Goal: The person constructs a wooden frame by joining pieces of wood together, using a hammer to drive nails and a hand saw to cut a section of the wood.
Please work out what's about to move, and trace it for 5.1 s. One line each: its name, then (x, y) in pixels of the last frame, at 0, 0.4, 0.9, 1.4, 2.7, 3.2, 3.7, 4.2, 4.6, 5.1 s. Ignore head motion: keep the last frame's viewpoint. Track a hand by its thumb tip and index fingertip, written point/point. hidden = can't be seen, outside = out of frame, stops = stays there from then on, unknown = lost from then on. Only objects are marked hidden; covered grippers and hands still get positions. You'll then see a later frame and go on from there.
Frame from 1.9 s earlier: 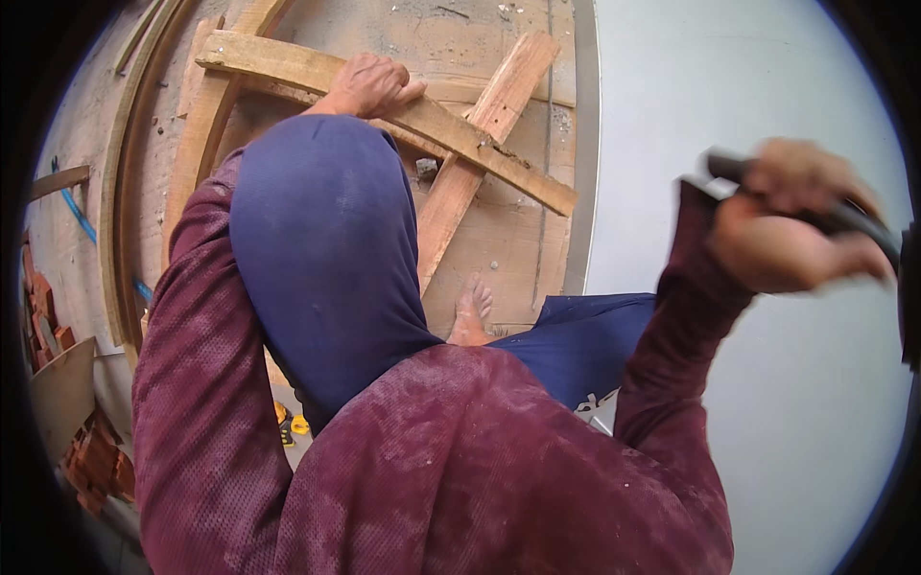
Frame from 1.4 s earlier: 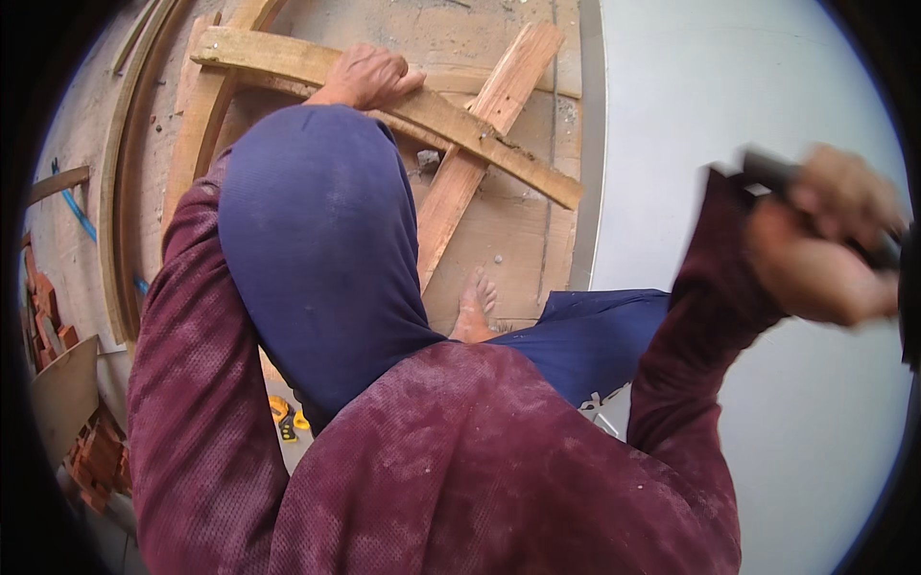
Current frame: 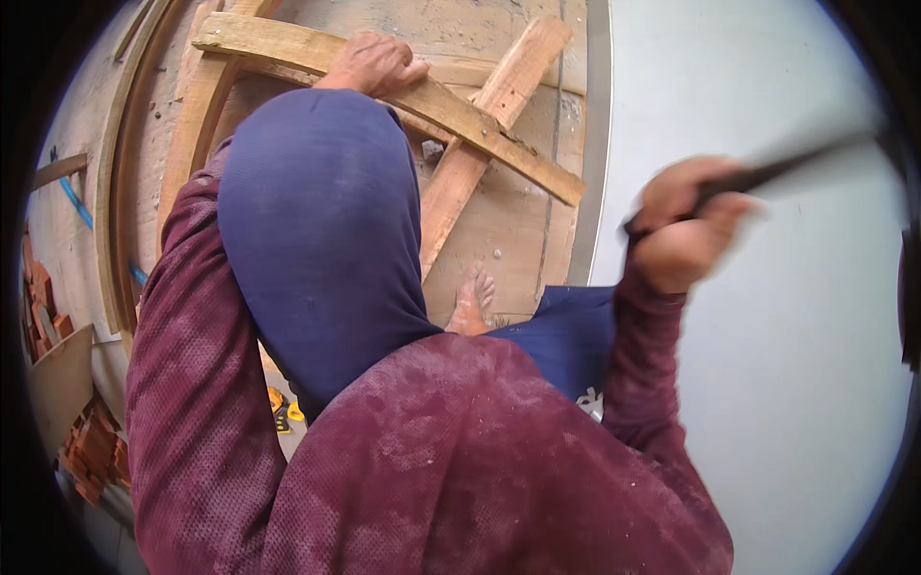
claw hammer with dark handle: (784, 167) (585, 158) (422, 121) (295, 117) (335, 132) stops
hand saw with yellow and black handle: hidden hidden (306, 472) (306, 472) (354, 400) (303, 436) outside (720, 248) (603, 279) (578, 300)
left hand: (425, 67)/(398, 67) (407, 75)/(384, 73) (428, 60)/(415, 36) (263, 310)/(211, 333) (347, 365)/(349, 389) (312, 436)/(316, 437) outside (756, 109)/(759, 81) (526, 128)/(505, 94) (532, 147)/(516, 84)
right hand: (712, 200)/(663, 197) (553, 223)/(550, 229) (535, 210)/(535, 188) (378, 142)/(379, 130) (481, 124)/(488, 85) (468, 148)/(480, 101) (615, 85)/(645, 21) (627, 302)/(632, 281) (537, 339)/(517, 329) (501, 348)/(490, 331)

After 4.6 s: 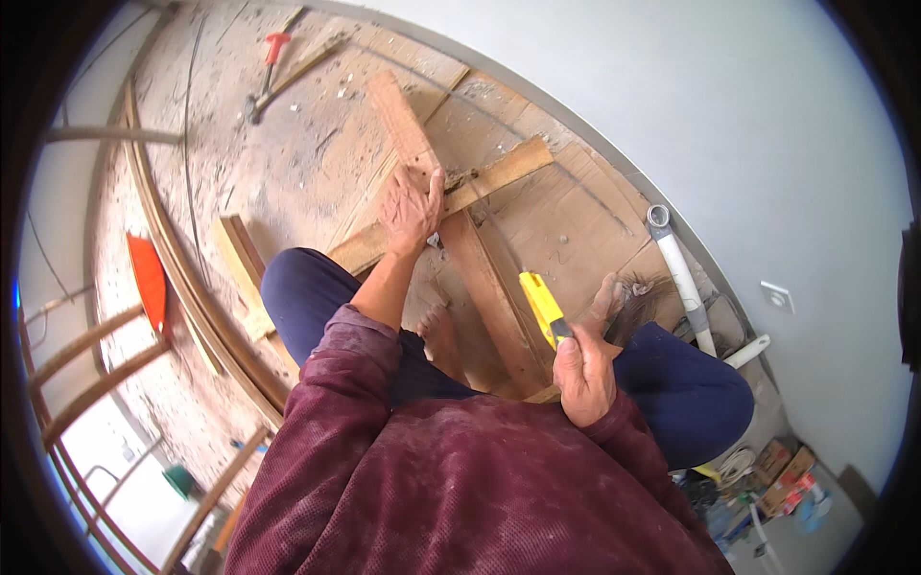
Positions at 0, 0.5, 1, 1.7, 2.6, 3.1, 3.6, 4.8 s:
hand saw with yellow and black handle: (524, 277) (505, 325) (516, 312) (528, 372) (517, 294) (519, 301) (515, 295) (478, 208)
left hand: (441, 175)/(409, 170) (459, 181)/(404, 158) (447, 168)/(398, 155) (471, 157)/(504, 117) (463, 180)/(413, 151) (467, 182)/(409, 149) (465, 185)/(398, 156) (440, 171)/(413, 156)
right hand: (565, 337)/(556, 334) (542, 367)/(541, 350) (547, 358)/(545, 346) (581, 417)/(573, 398) (546, 333)/(544, 328) (549, 362)/(549, 351) (555, 354)/(555, 338) (528, 262)/(532, 261)

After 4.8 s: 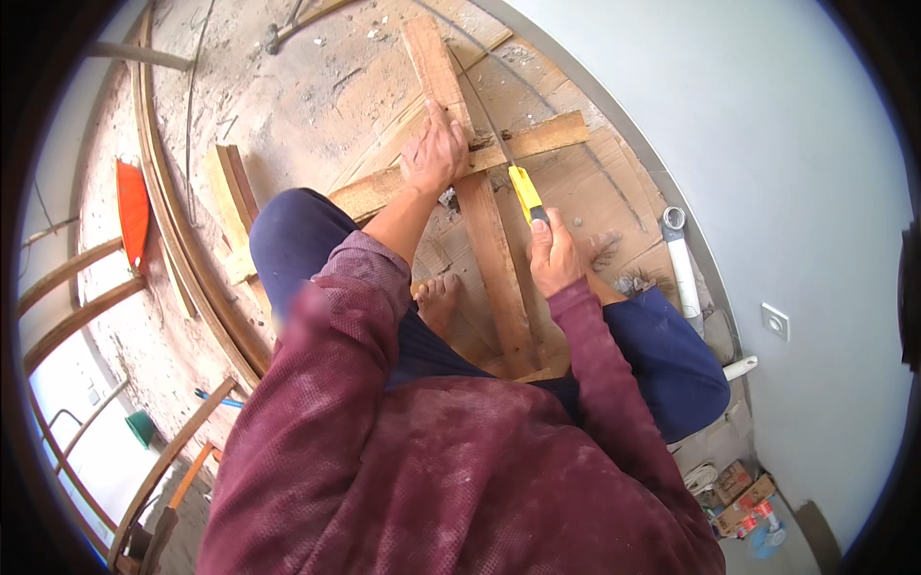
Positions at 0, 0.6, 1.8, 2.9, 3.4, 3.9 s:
hand saw with yellow and black handle: (511, 164) (531, 238) (527, 239) (519, 156) (520, 194) (517, 192)
left hand: (452, 127)/(425, 108) (441, 124)/(416, 106) (424, 122)/(404, 115) (455, 103)/(436, 106) (448, 108)/(428, 112) (442, 108)/(421, 113)
right hand: (540, 235)/(543, 236) (560, 311)/(561, 296) (566, 317)/(563, 298) (551, 212)/(548, 216) (557, 257)/(550, 257) (556, 264)/(551, 255)

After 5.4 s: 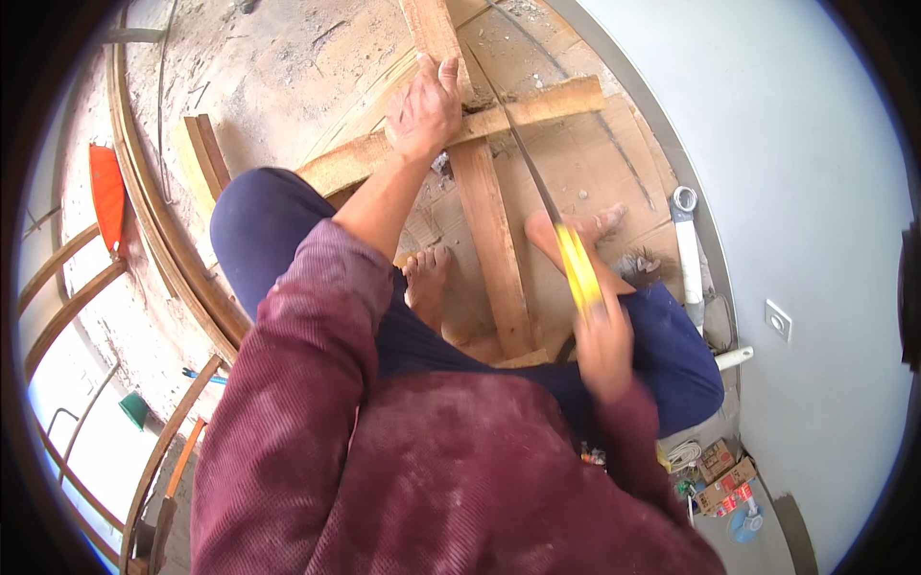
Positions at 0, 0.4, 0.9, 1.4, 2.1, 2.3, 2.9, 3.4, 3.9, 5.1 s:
hand saw with yellow and black handle: (555, 218) (580, 293) (572, 286) (573, 261) (556, 229) (560, 264) (488, 274) (568, 299) (596, 354) (608, 384)
left hand: (458, 67)/(433, 70) (452, 63)/(429, 70) (444, 72)/(422, 71) (458, 67)/(438, 71) (464, 58)/(438, 68) (449, 62)/(427, 69) (473, 65)/(445, 70) (465, 55)/(440, 50) (593, 109)/(584, 86) (581, 111)/(583, 91)
right hand: (578, 302)/(575, 288) (605, 387)/(598, 363) (600, 382)/(593, 361) (604, 357)/(595, 340) (580, 300)/(573, 293) (578, 335)/(577, 322) (546, 353)/(543, 349) (581, 352)/(585, 355) (613, 414)/(610, 409) (625, 454)/(619, 443)

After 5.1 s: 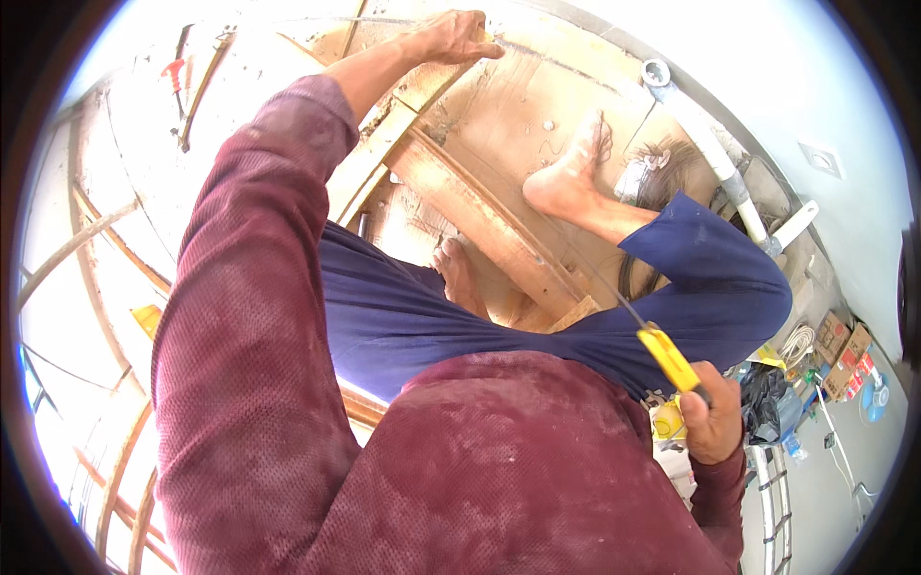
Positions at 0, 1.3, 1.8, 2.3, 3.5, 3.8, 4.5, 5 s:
hand saw with yellow and black handle: (638, 319) (568, 356) (497, 167) (492, 174) (566, 247) (691, 316) (614, 149) (675, 244)
left hand: (489, 55)/(483, 35) (328, 96)/(320, 128) outside (487, 62)/(468, 30) (483, 67)/(467, 29) outside (394, 100)/(387, 98) outside
right hand: (678, 396)/(678, 380) (636, 409)/(651, 337) (542, 217)/(551, 218) (537, 225)/(546, 225) (616, 302)/(621, 298) (723, 411)/(714, 393) (686, 289)/(664, 284) (749, 351)/(708, 342)

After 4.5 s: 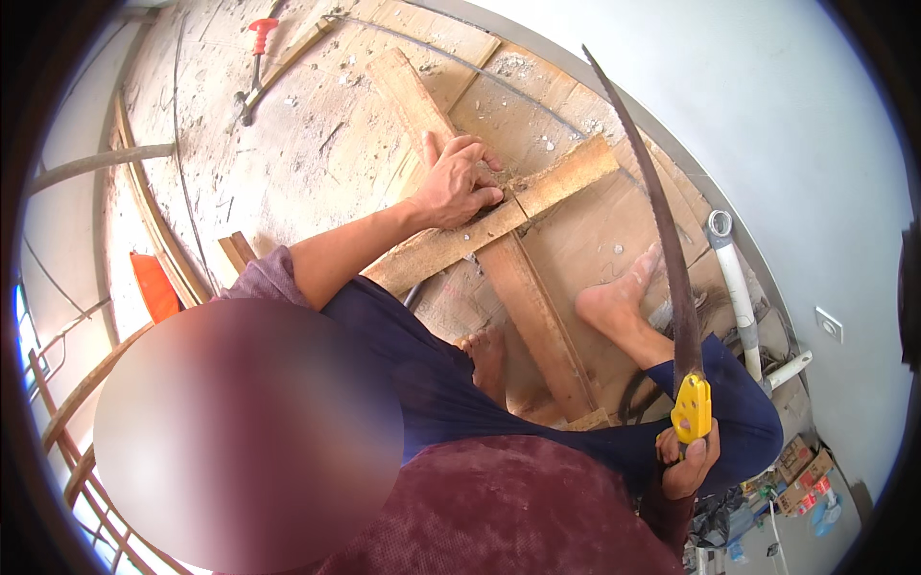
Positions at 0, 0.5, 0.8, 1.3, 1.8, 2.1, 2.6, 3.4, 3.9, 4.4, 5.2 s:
hand saw with yellow and black handle: (684, 309) (698, 389) (633, 394) (579, 318) (568, 297) (587, 334) (572, 298) (552, 269) (640, 272) (489, 101) (500, 56)
left hand: (503, 181)/(493, 172) (563, 44)/(541, 34) (636, 127)/(630, 89) (496, 234)/(467, 176) (497, 244)/(475, 185) (499, 245)/(475, 186) (503, 246)/(477, 184) (497, 249)/(470, 192) (496, 250)/(469, 189) (238, 300)/(206, 293) (353, 416)/(350, 363)
right hand: (703, 438)/(684, 425) (728, 481)/(699, 469) (669, 448)/(657, 424) (606, 356)/(589, 356) (595, 330)/(584, 338) (608, 370)/(603, 387) (600, 334)/(607, 369) (581, 301)/(572, 317) (677, 337)/(650, 291) (658, 217)/(652, 169) (743, 77)/(711, 50)

